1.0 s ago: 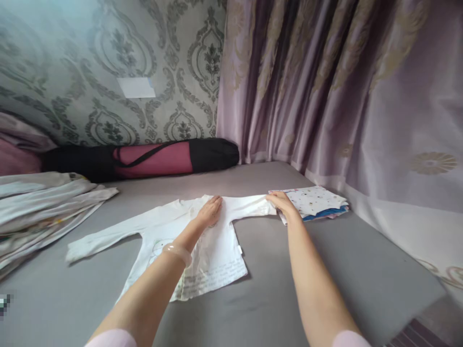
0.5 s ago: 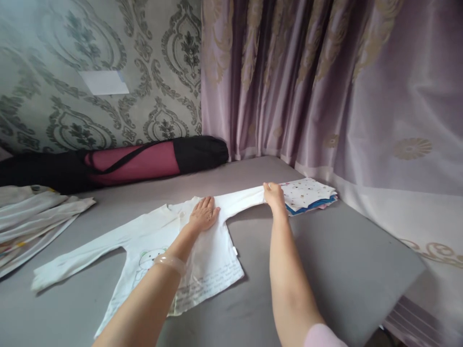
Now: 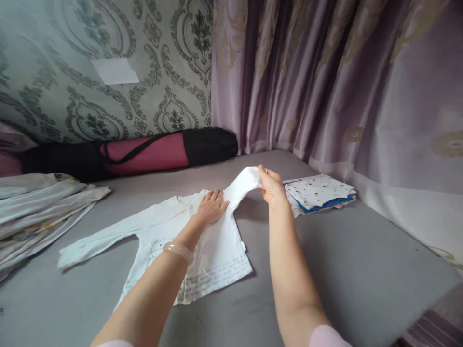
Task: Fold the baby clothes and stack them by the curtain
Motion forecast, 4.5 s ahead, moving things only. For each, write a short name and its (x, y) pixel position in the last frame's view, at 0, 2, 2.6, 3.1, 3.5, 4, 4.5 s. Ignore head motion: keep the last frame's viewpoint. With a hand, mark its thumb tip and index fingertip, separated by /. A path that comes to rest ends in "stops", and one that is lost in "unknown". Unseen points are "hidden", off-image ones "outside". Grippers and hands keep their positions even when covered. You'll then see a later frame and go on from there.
right hand: (258, 165)/(254, 167) (229, 174)/(224, 176) (211, 199)/(213, 190) (210, 200)/(214, 190) (230, 188)/(224, 186) (224, 186)/(222, 187) (226, 186)/(223, 187)

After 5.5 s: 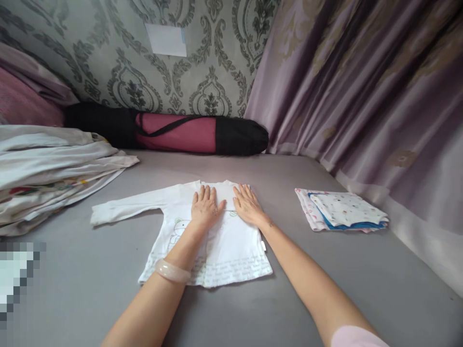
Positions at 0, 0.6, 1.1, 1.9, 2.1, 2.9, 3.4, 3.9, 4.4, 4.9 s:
left hand: (224, 201)/(214, 189) (218, 197)/(207, 188) (215, 197)/(208, 189) (129, 188)/(124, 188) (105, 204)/(92, 211) (94, 191)/(100, 194) (101, 172)/(101, 177) (168, 164)/(182, 165) (177, 196)/(188, 188) (181, 200)/(187, 188)
right hand: (235, 198)/(235, 187) (235, 198)/(242, 186) (228, 194)/(235, 184) (197, 196)/(203, 183) (199, 197)/(204, 185) (159, 199)/(178, 183) (150, 202)/(177, 183) (217, 174)/(202, 185) (218, 192)/(215, 180) (227, 192)/(227, 182)

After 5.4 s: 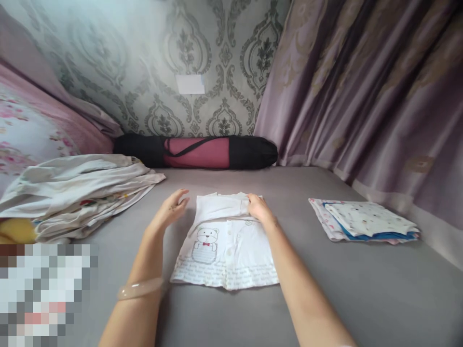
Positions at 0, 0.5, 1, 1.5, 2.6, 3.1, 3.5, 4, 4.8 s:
left hand: (187, 199)/(189, 191) (214, 206)/(215, 201) (216, 207)/(208, 198) (209, 207)/(200, 198) (234, 212)/(232, 201) (213, 231)/(211, 214) (219, 244)/(219, 224) (182, 299)/(192, 274) (178, 278)/(186, 261)
right hand: (252, 204)/(245, 198) (218, 206)/(221, 198) (225, 208)/(225, 199) (231, 209)/(229, 199) (236, 205)/(235, 197) (252, 228)/(250, 212) (251, 244)/(246, 224) (281, 328)/(260, 311) (291, 288)/(271, 267)

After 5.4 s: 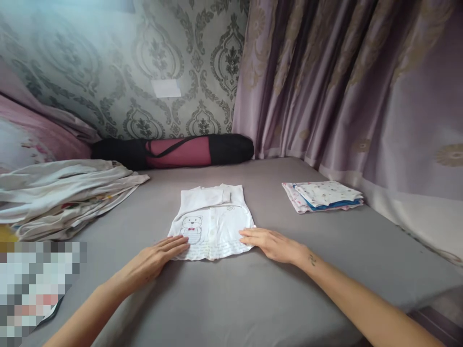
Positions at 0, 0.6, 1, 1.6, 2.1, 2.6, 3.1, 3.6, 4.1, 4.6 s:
white baby shirt with bear print: (213, 223) (216, 246) (216, 228) (216, 220) stops
left hand: (165, 257)/(189, 246) (152, 289)/(180, 277) (174, 233)/(181, 229) (182, 212)/(173, 208) (181, 218)/(182, 216) (220, 217)/(216, 207) (216, 218)/(214, 208) (203, 227)/(207, 211) (199, 225)/(199, 211) (197, 226)/(196, 213)
right hand: (260, 242)/(239, 242) (282, 263)/(256, 264) (261, 222)/(248, 223) (250, 208)/(248, 195) (252, 203)/(251, 197) (229, 203)/(225, 203) (219, 219)/(214, 207) (227, 218)/(218, 209) (228, 213)/(224, 203) unknown

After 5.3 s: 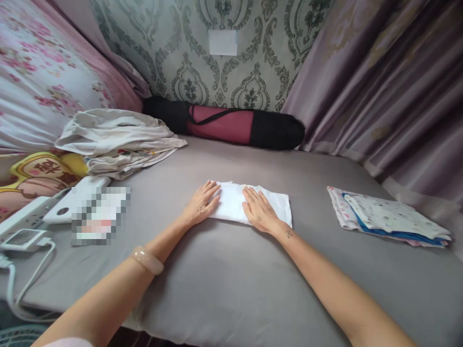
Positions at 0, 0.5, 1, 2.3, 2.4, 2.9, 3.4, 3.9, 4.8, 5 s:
white baby shirt with bear print: (242, 204) (242, 204) (247, 205) (245, 204) (245, 204) (245, 204) (245, 204) (245, 205) (256, 184) (255, 187)
left hand: (219, 198)/(220, 187) (207, 191)/(210, 180) (200, 183)/(205, 178) (238, 203)/(245, 193) (242, 202)/(248, 192) (241, 199)/(238, 187) (231, 196)/(226, 183) (222, 190)/(222, 186) (222, 168)/(220, 166) (214, 182)/(214, 178)
right hand: (244, 204)/(243, 191) (229, 201)/(232, 187) (216, 196)/(221, 182) (248, 205)/(246, 190) (249, 204)/(248, 189) (252, 203)/(252, 190) (264, 204)/(265, 192) (274, 202)/(271, 195) (296, 187)/(290, 182) (303, 201)/(292, 196)

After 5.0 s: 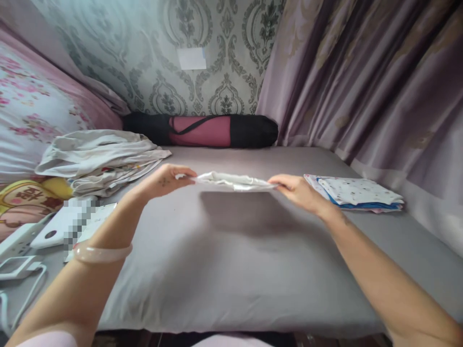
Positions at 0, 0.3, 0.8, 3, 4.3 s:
white baby shirt with bear print: (234, 182) (231, 209) (229, 212) (229, 212) (251, 209)
left hand: (195, 183)/(196, 180) (192, 218)/(200, 217) (222, 202)/(228, 193) (192, 200)/(184, 205) (241, 188)/(229, 186)
right hand: (275, 188)/(266, 186) (275, 218)/(263, 220) (236, 203)/(231, 192) (284, 200)/(284, 204) (286, 207)/(279, 197)

